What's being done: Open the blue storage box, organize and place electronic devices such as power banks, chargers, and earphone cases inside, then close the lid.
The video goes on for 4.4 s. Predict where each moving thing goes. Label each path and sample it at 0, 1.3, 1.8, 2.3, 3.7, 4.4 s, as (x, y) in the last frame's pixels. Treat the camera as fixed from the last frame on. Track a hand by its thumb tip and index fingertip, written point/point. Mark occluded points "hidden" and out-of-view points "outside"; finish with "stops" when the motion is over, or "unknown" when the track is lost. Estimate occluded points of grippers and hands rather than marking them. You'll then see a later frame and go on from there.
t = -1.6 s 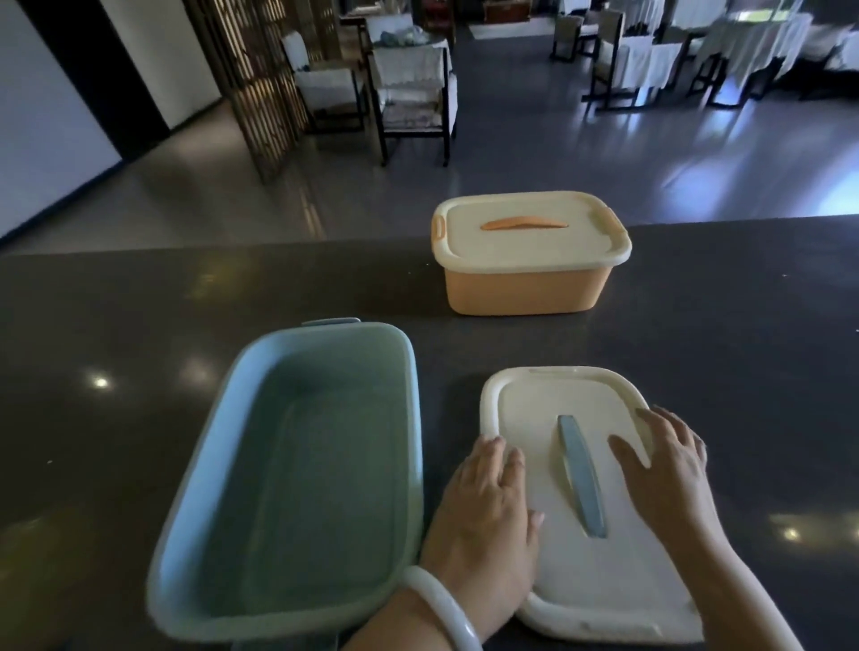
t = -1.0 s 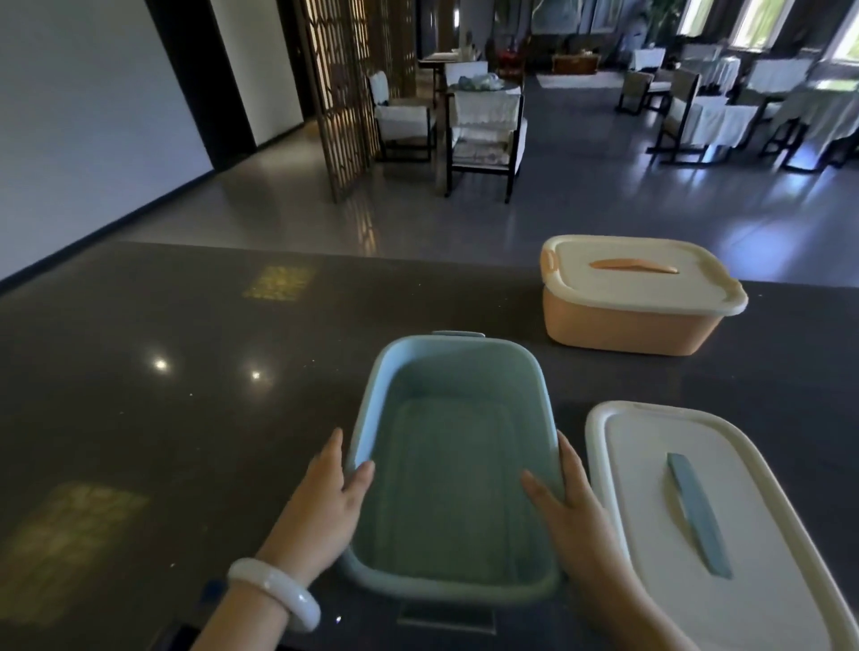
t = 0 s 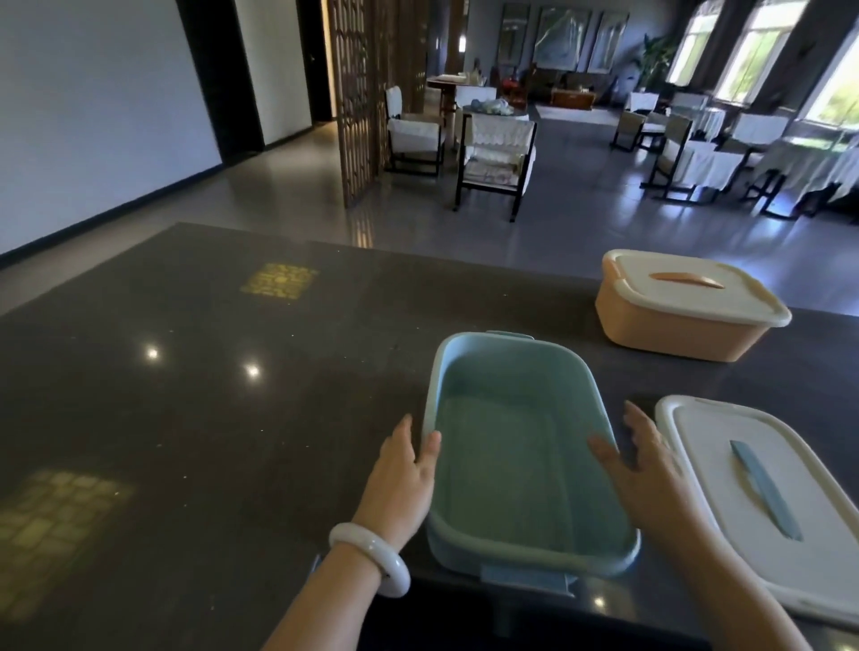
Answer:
white power bank with round display: hidden outside outside outside outside (335, 470)
white power bank with round display: hidden outside outside outside (144, 559) (514, 415)
left hand: (437, 429)/(411, 405) outside outside outside outside (376, 467)/(324, 425)
right hand: (589, 439)/(622, 403) outside outside outside (113, 595)/(173, 511) (486, 425)/(529, 375)

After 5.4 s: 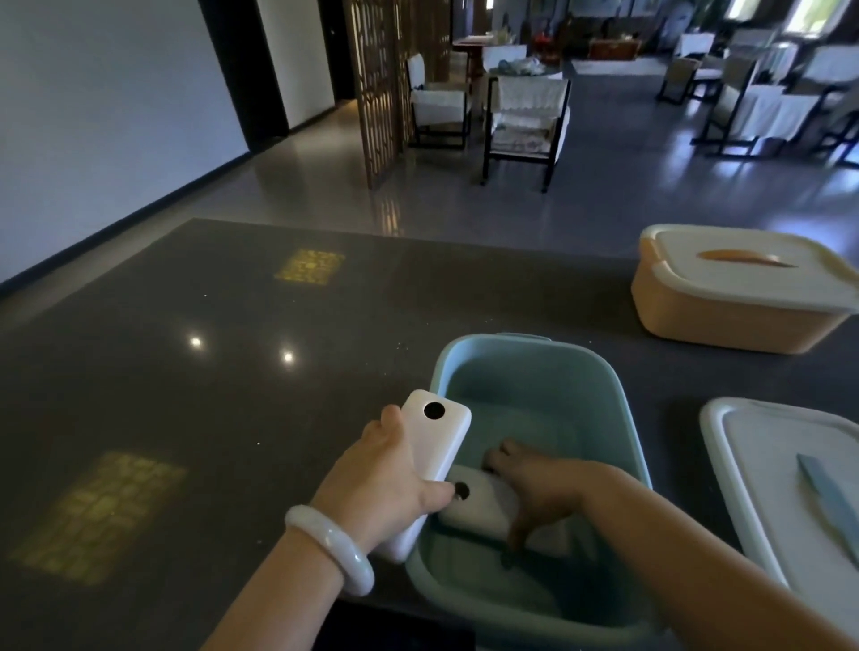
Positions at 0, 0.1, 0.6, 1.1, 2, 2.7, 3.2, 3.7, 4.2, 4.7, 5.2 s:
white power bank with round display: (420, 470) (421, 471) (418, 473) (419, 472) (478, 432) (511, 488) (508, 535) (509, 562) (517, 571) stops
white power bank with round display: (502, 510) (502, 511) (510, 558) (509, 576) (494, 580) (494, 580) (494, 580) hidden hidden hidden hidden
left hand: (452, 484)/(404, 433) (452, 483)/(405, 432) (453, 477)/(404, 432) (453, 479)/(403, 431) (467, 421)/(453, 401) (440, 425)/(425, 391) (430, 421)/(424, 397) stops
right hand: (505, 553)/(479, 469) (502, 543)/(481, 472) (513, 572)/(483, 518) (511, 581)/(483, 533) (481, 426)/(473, 415) (502, 535)/(507, 468) (512, 593)/(500, 508) (505, 585)/(480, 514) (515, 590)/(482, 531) stops

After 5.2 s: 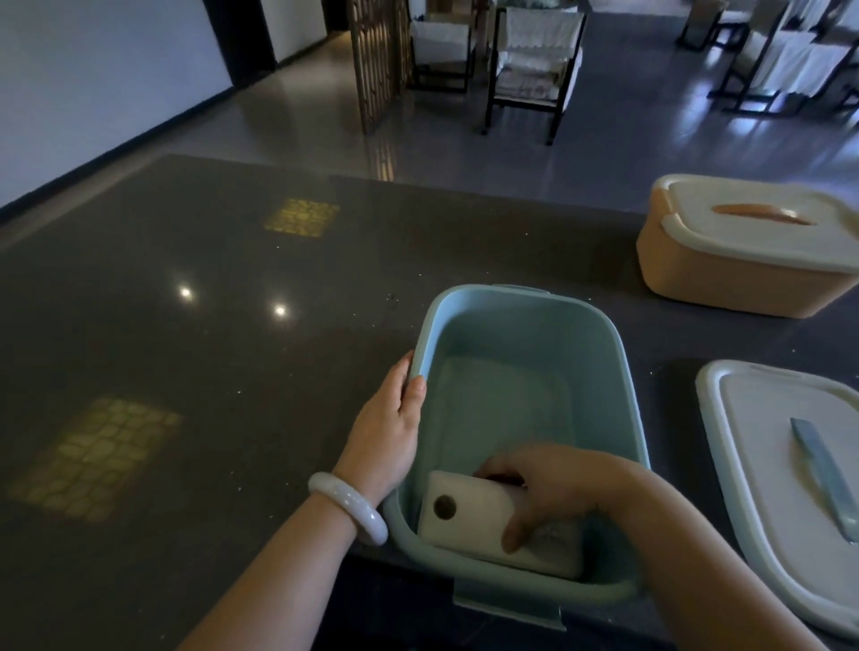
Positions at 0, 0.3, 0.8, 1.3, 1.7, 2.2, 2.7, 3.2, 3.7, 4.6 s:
glossy black power bank with strap: hidden hidden outside outside outside outside outside outside (284, 375) (480, 402)
glossy black power bank with strap: hidden hidden outside outside outside outside outside outside (69, 454) (420, 380)
left hand: (419, 373)/(413, 347) (406, 377)/(393, 358) (82, 645)/(43, 624) outside outside outside outside outside (146, 453)/(71, 416) (463, 404)/(406, 339)
right hand: (499, 546)/(467, 485) (482, 483)/(463, 429) (201, 528)/(161, 523) outside outside outside outside outside (255, 407)/(309, 337) (463, 440)/(467, 388)

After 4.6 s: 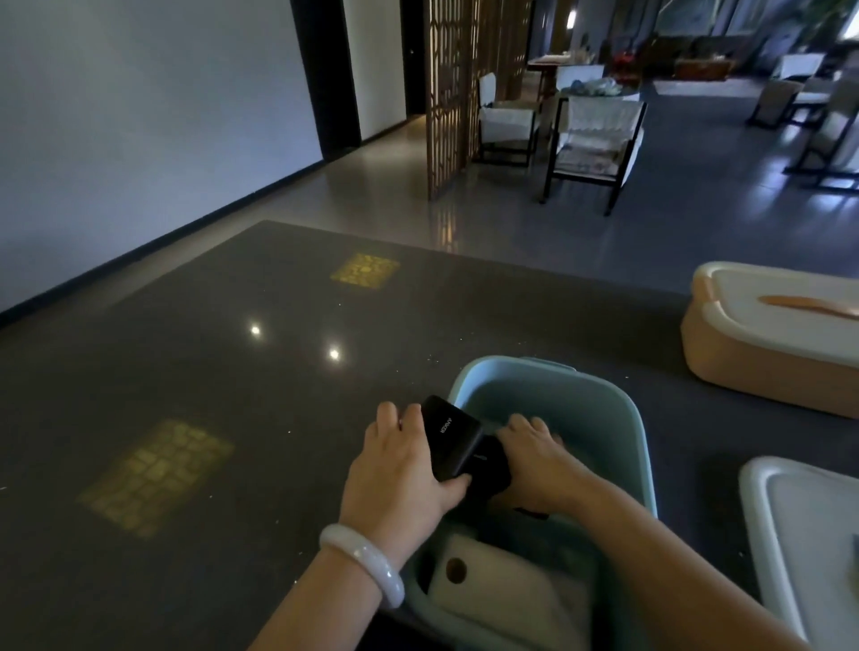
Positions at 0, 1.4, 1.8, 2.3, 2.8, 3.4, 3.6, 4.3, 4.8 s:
glossy black power bank with strap: (499, 470) (501, 517) (502, 517) (495, 520) (495, 520) (495, 520) (495, 520) hidden hidden
glossy black power bank with strap: (440, 443) (439, 441) (438, 442) (474, 412) (496, 429) (519, 434) (508, 459) (496, 492) (494, 506)
left hand: (478, 470)/(433, 404) (477, 467)/(422, 397) (475, 465)/(422, 398) (517, 438)/(455, 377) (499, 431)/(473, 409) (460, 435)/(452, 406) (448, 440)/(443, 406) stops
right hand: (481, 505)/(490, 453) (508, 543)/(481, 481) (497, 516)/(487, 472) (497, 410)/(470, 414) (502, 435)/(492, 424) (506, 464)/(525, 425) (503, 493)/(511, 447) (499, 497)/(487, 455) (505, 519)/(485, 474)

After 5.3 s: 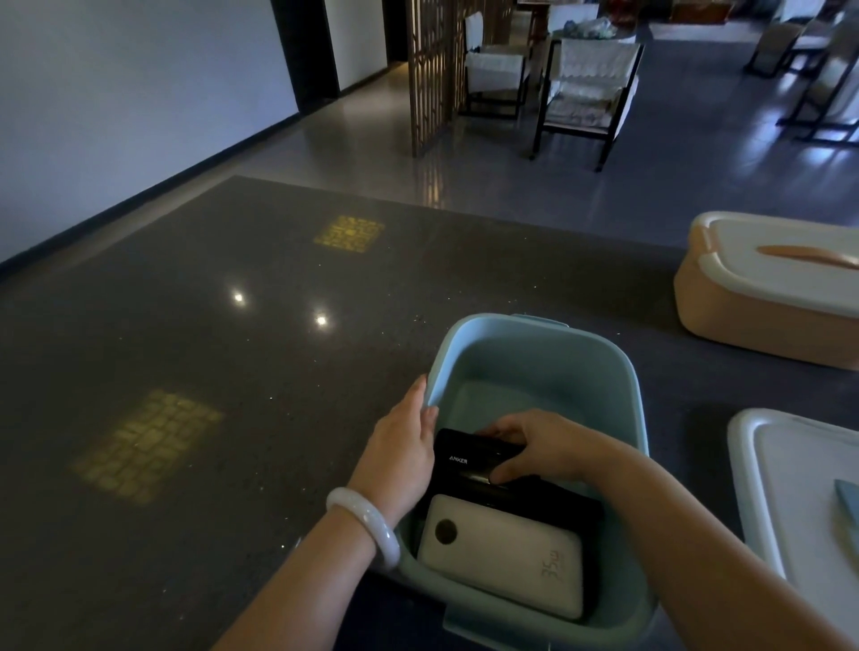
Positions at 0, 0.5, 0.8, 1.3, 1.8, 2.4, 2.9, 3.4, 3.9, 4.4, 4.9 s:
black power bank with white label: hidden hidden hidden outside outside outside outside outside outside outside (85, 514)
left hand: (434, 404)/(426, 367) (439, 395)/(445, 379) (327, 397)/(310, 374) outside outside unknown
right hand: (494, 481)/(474, 436) (486, 407)/(478, 388) (396, 352)/(382, 337) (58, 565)/(35, 553) outside outside outside outside outside outside (39, 568)/(105, 475)

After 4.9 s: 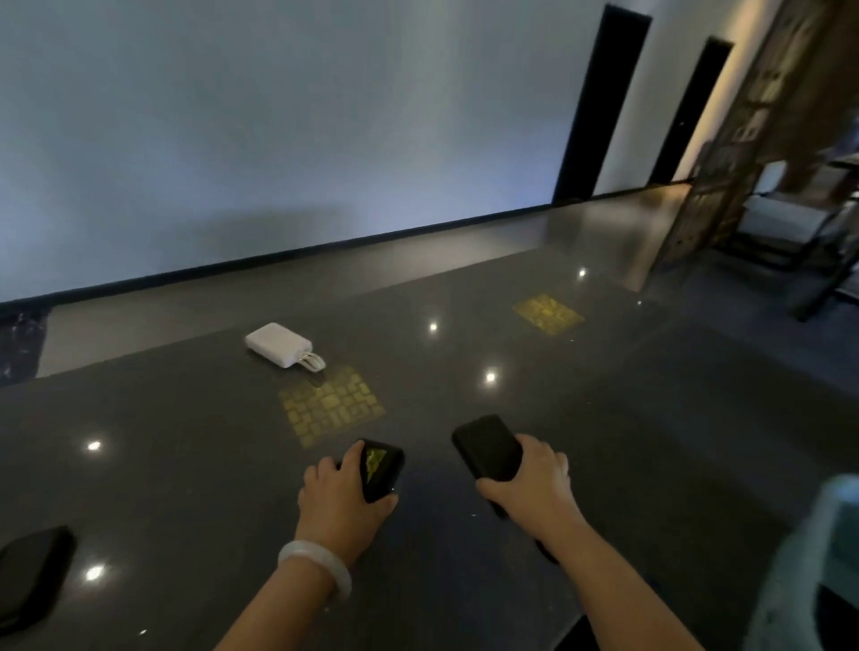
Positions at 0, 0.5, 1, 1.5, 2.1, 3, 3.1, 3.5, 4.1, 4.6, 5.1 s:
black power bank with white label: (494, 456) (852, 482) outside (824, 585) (828, 594) hidden hidden hidden hidden hidden hidden
black power bank with cable: (372, 475) (681, 477) (799, 523) (817, 528) (803, 523) outside outside outside outside (850, 579) (850, 589)
left hand: (397, 485)/(357, 432) (723, 505)/(669, 421) (855, 563)/(790, 462) (854, 569)/(824, 470) (842, 567)/(809, 467) outside/(856, 445) outside outside outside/(856, 477) (841, 535)/(820, 501) (836, 535)/(830, 508)
right hand: (478, 477)/(510, 438) (837, 507)/outside outside (851, 612)/(835, 569) outside/(835, 563) outside/(854, 535) outside outside outside outside/(850, 549) outside/(836, 543)

